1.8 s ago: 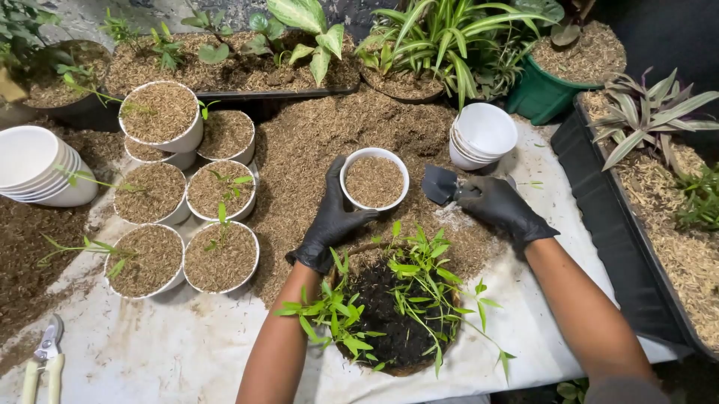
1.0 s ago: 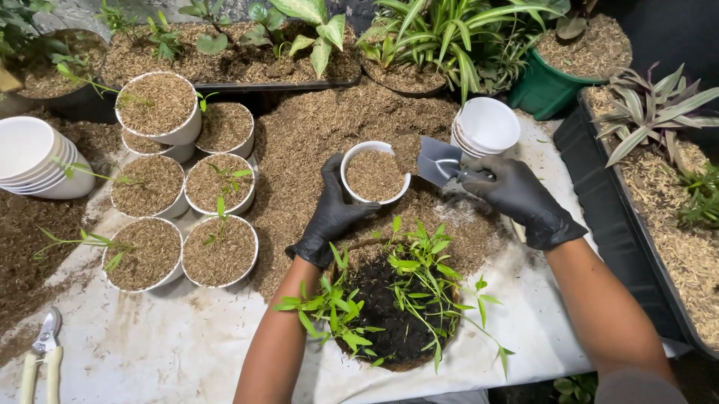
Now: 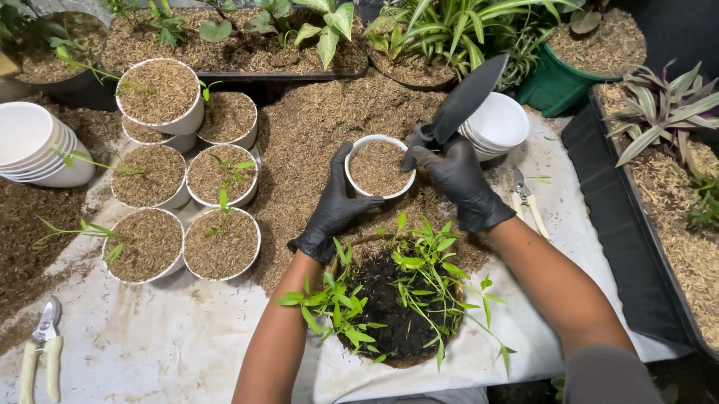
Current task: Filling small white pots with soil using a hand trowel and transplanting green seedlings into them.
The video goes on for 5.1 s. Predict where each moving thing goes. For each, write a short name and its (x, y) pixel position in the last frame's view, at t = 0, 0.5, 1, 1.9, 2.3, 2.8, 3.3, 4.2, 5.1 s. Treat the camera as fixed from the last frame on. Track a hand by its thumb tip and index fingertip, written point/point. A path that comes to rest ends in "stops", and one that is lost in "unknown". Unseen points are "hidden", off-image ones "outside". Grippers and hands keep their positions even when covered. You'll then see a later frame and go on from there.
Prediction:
black hand trowel: (455, 112) (452, 111) (444, 98) (484, 134) (468, 190) (475, 170) (432, 141) (448, 112) (474, 102)
left hand: (386, 200)/(349, 142) (378, 197)/(350, 145) (369, 200)/(348, 145) (378, 199)/(345, 143) (389, 205)/(351, 146) (386, 200)/(348, 146) (360, 196)/(346, 142) (376, 194)/(349, 147) (380, 205)/(351, 145)
right hand: (405, 153)/(412, 134) (403, 144)/(412, 122) (397, 135)/(397, 120) (479, 178)/(482, 168) (483, 215)/(486, 199) (480, 202)/(484, 181) (467, 165)/(460, 136) (395, 146)/(404, 129) (444, 153)/(442, 141)

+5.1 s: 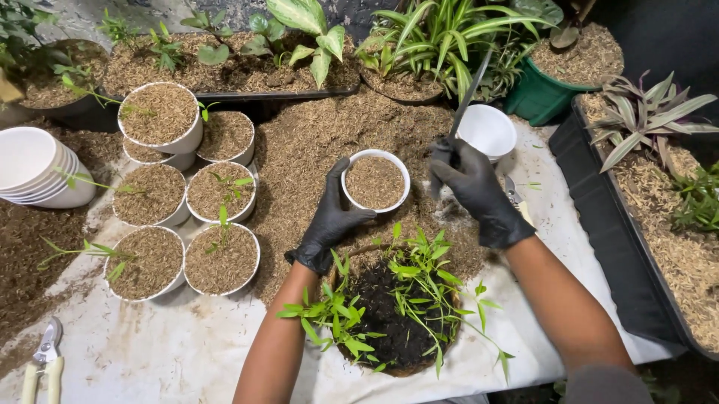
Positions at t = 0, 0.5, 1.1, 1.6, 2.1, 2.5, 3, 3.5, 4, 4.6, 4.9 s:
black hand trowel: (461, 114) (472, 224) (465, 184) (420, 152) (460, 127) (462, 127) (469, 114) (471, 122) (439, 181) hidden hidden
right hand: (434, 163)/(432, 152) (492, 249)/(494, 239) (478, 209)/(480, 195) (444, 175)/(451, 152) (408, 169)/(416, 151) (405, 159)/(416, 143) (406, 150)/(413, 136) (413, 163)/(421, 145) (453, 210)/(463, 193) (392, 191)/(373, 180) (393, 192)/(378, 187)

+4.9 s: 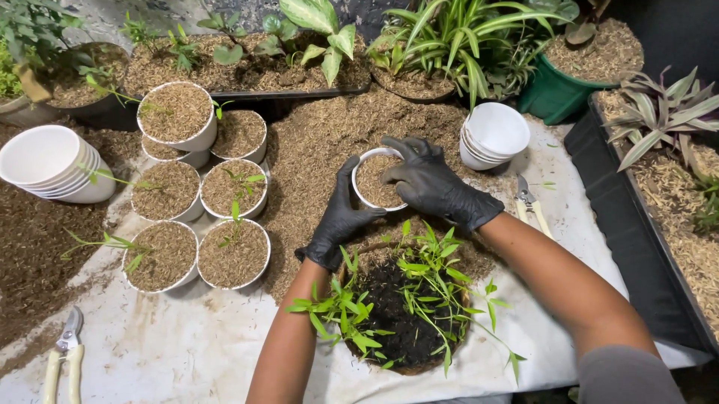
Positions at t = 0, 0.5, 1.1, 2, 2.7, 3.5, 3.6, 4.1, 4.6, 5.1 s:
left hand: (390, 215)/(358, 158) (388, 215)/(357, 157) (387, 216)/(356, 159) (386, 217)/(350, 157) (387, 284)/(403, 277) (398, 296)/(393, 293) (396, 293)/(389, 289) (383, 284)/(375, 279) (392, 291)/(391, 262) (384, 289)/(379, 278)
right hand: (401, 190)/(386, 185) (395, 186)/(385, 185) (387, 187)/(384, 188) (404, 187)/(391, 179) (435, 312)/(429, 302) (424, 315)/(399, 302) (426, 304)/(406, 301) (421, 301)/(420, 307) (408, 303)/(399, 290) (412, 305)/(399, 280)

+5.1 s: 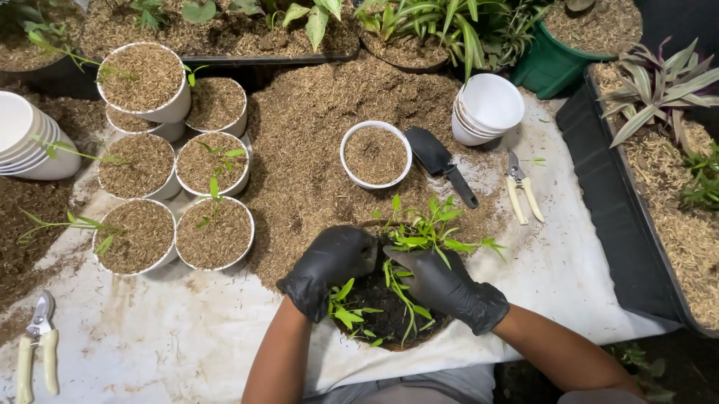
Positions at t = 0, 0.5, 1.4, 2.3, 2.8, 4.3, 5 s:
green seedling: hidden hidden hidden hidden (379, 250) (382, 99) (361, 115)
left hand: (374, 267)/(368, 256) (387, 279)/(383, 268) (363, 266)/(368, 256) (376, 269)/(378, 257) (376, 269)/(371, 259) (365, 163)/(391, 121) (370, 156)/(383, 117)
right hand: (402, 282)/(388, 257) (399, 268)/(388, 261) (403, 263)/(393, 254) (397, 270)/(388, 260) (394, 272)/(384, 263) (379, 146)/(387, 135) (374, 153)/(377, 146)

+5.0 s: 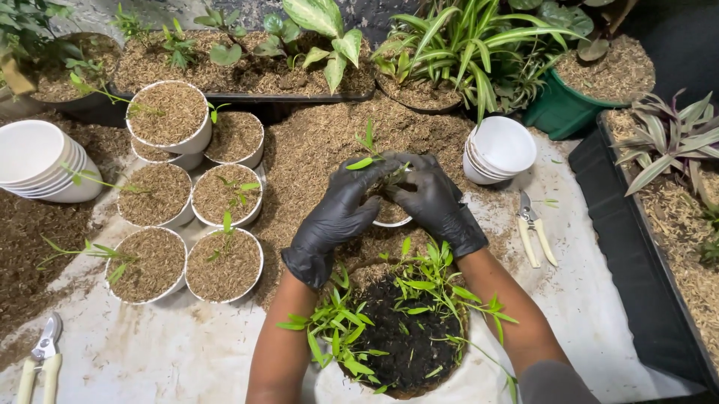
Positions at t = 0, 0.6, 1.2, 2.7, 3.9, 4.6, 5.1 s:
right hand: (385, 193)/(388, 185) (394, 189)/(396, 177) (420, 218)/(389, 214) (406, 204)/(388, 189) (405, 217)/(392, 200) (425, 209)/(406, 181) (403, 207)/(395, 175)

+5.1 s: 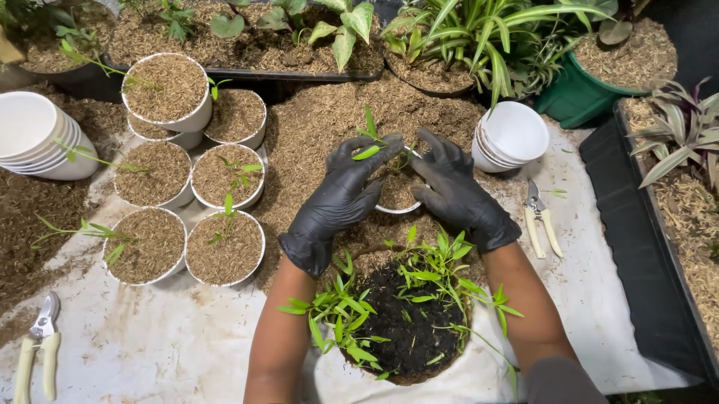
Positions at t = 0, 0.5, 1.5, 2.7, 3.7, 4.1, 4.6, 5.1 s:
black hand trowel: hidden hidden hidden hidden hidden hidden (450, 170) (459, 186)
green seedling: (377, 145) (378, 144) (369, 159) (384, 142) (396, 127) (394, 130) (428, 148) (456, 134)
left hand: (382, 185)/(406, 145) (375, 183)/(398, 147) (337, 215)/(361, 180) (404, 232)/(386, 158) (390, 205)/(360, 148) (389, 213)/(366, 152) (359, 180)/(373, 140) (459, 151)/(434, 136)
right hand: (410, 192)/(402, 158) (388, 201)/(389, 160) (410, 236)/(414, 159) (393, 169)/(400, 163) (413, 177)/(401, 159) (419, 164)/(413, 140) (415, 193)/(418, 174) (464, 210)/(474, 191)

